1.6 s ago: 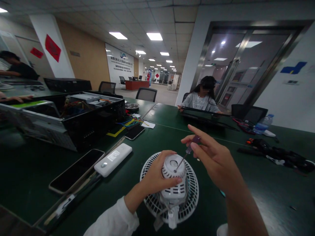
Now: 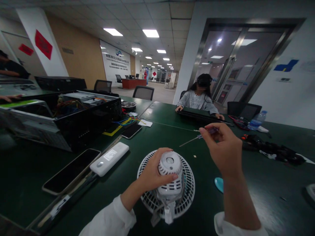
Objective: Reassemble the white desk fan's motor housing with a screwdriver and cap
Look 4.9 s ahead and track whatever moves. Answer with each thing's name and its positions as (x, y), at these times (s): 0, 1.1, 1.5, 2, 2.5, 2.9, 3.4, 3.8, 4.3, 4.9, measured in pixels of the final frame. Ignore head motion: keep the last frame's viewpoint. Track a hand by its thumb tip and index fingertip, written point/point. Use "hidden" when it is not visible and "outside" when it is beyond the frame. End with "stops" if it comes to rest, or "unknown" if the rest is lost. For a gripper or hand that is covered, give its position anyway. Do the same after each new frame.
small screwdriver with purple handle: (199, 137) (188, 156) (188, 156) hidden hidden hidden hidden hidden hidden hidden
round light blue cap: (220, 185) (224, 184) (195, 151) (169, 161) stops
left hand: (177, 176)/(172, 152) (177, 176)/(172, 152) (177, 178)/(168, 147) stops
right hand: (200, 129)/(203, 129) (223, 180)/(223, 178) (197, 147)/(192, 146) (170, 157)/(162, 158) (170, 161)/(163, 162) (170, 162)/(163, 161) (168, 159)/(164, 158) (167, 155)/(168, 156) (169, 151)/(168, 152) (172, 163)/(164, 161)

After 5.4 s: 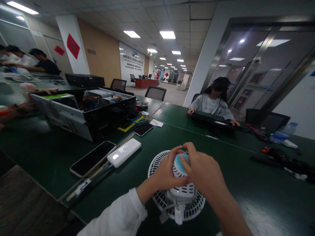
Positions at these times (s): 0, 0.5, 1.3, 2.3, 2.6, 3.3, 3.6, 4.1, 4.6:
right hand: (182, 155)/(182, 151) (189, 165)/(180, 159) (188, 167)/(179, 163) (190, 164)/(180, 158) (182, 158)/(181, 157) (190, 167)/(181, 161) (183, 154)/(182, 156) (188, 166)/(181, 159) (184, 155)/(185, 150)

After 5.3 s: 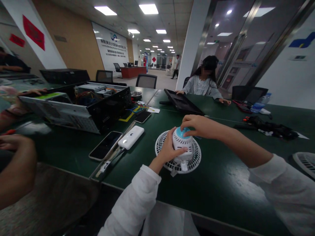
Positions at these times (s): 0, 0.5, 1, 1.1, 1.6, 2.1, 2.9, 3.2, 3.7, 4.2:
round light blue cap: (183, 133) (183, 133) (183, 132) (183, 133) (183, 133) (184, 132) (183, 133) (183, 134) (182, 131) (206, 134)
white desk fan body with rear grille: (180, 149) (180, 149) (180, 149) (180, 150) (180, 150) (180, 150) (180, 150) (180, 151) (180, 150) (192, 154)
left hand: (187, 150)/(176, 128) (187, 149)/(176, 128) (187, 149)/(177, 128) (187, 149)/(177, 128) (187, 149)/(177, 128) (187, 149)/(177, 129) (187, 149)/(176, 128) (187, 149)/(177, 128) (167, 140)/(163, 136) (178, 150)/(171, 146)
right hand: (183, 134)/(180, 132) (188, 133)/(182, 131) (184, 125)/(182, 126) (185, 128)/(181, 129) (181, 128)/(186, 130) (185, 135)/(183, 132) (189, 133)/(183, 132) (180, 129)/(185, 130) (181, 130)/(184, 128) (208, 134)/(209, 136)

